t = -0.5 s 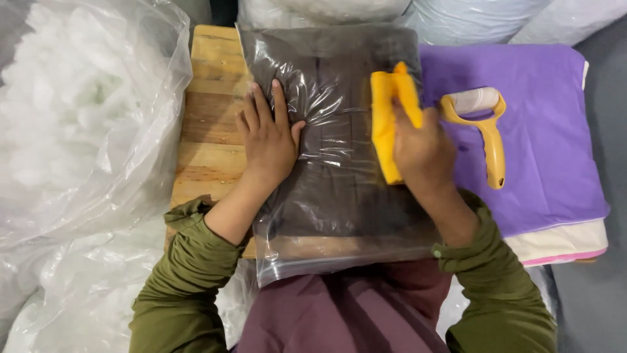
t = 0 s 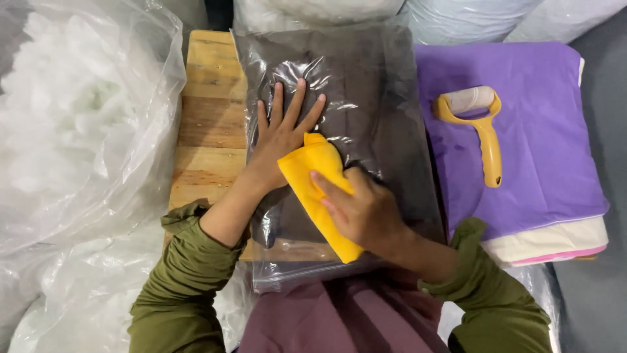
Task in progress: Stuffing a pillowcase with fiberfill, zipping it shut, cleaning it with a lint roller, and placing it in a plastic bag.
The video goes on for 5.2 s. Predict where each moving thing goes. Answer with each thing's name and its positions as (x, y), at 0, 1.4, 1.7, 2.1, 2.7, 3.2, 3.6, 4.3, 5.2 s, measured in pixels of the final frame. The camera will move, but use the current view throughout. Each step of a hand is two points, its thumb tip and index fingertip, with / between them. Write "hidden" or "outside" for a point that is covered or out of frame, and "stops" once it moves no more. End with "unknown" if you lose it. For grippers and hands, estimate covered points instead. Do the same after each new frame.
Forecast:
yellow cloth: (320, 194) (377, 67) (423, 86) (314, 144) (416, 124) (580, 96) (260, 148) (307, 91) (312, 129)
brown pillow in clear plastic bag: (338, 152) (334, 142) (338, 149) (331, 150) (337, 151) (449, 142) (338, 195) (329, 180) (331, 177)
left hand: (319, 142)/(324, 94) (328, 183)/(300, 93) (329, 180)/(307, 86) (318, 172)/(306, 102) (320, 183)/(301, 97) (335, 167)/(329, 100) (266, 88)/(258, 76) (303, 122)/(288, 83) (305, 123)/(300, 85)
right hand: (336, 193)/(322, 170) (381, 68)/(381, 44) (427, 78)/(429, 59) (325, 144)/(307, 126) (415, 128)/(420, 100) (579, 114)/(570, 83) (301, 165)/(271, 105) (317, 94)/(304, 70) (330, 132)/(310, 106)

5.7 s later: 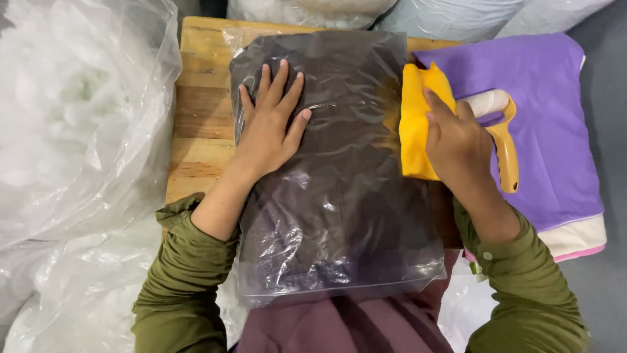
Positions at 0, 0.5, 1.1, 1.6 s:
yellow cloth: (423, 122) (391, 175) (334, 209) (451, 182)
left hand: (307, 111)/(301, 74) (333, 141)/(337, 97) (333, 211)/(331, 167) (323, 215)/(307, 169)
right hand: (432, 118)/(427, 91) (392, 188)/(391, 159) (345, 220)/(336, 197) (459, 198)/(453, 172)

